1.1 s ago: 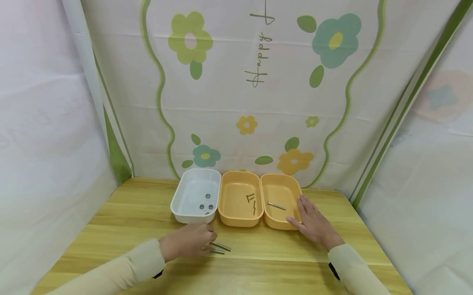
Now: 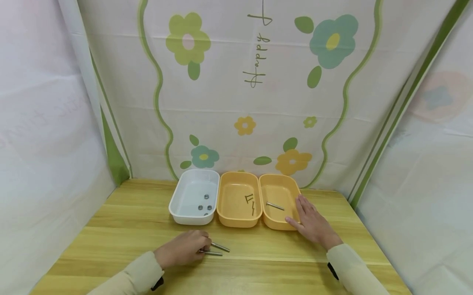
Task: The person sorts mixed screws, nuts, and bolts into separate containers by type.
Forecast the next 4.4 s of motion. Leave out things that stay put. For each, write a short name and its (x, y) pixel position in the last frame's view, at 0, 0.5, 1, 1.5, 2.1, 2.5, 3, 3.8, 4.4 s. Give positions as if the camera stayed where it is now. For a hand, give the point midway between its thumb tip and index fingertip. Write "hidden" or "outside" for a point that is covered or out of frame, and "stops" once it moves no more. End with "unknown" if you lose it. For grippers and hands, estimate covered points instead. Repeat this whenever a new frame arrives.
long silver bolt: (211, 253) (215, 253) (225, 244) (240, 236) (254, 220) (264, 211) (276, 210) (279, 213) (279, 213)
left hand: (203, 257) (207, 257) (217, 248) (232, 238) (245, 223) (257, 213) (271, 211) (273, 206) (257, 211)

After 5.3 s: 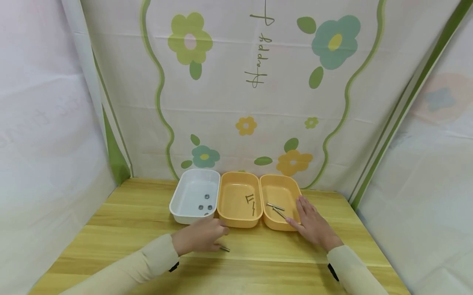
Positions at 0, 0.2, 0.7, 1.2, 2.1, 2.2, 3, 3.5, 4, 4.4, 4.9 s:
long silver bolt: (223, 248) (223, 248) (220, 246) (219, 249) (237, 253) (242, 252) (265, 218) (277, 209) (278, 207) (278, 205) (279, 203)
left hand: (222, 245) (215, 245) (210, 248) (208, 249) (225, 252) (230, 250) (255, 219) (269, 211) (271, 208) (271, 206) (275, 193)

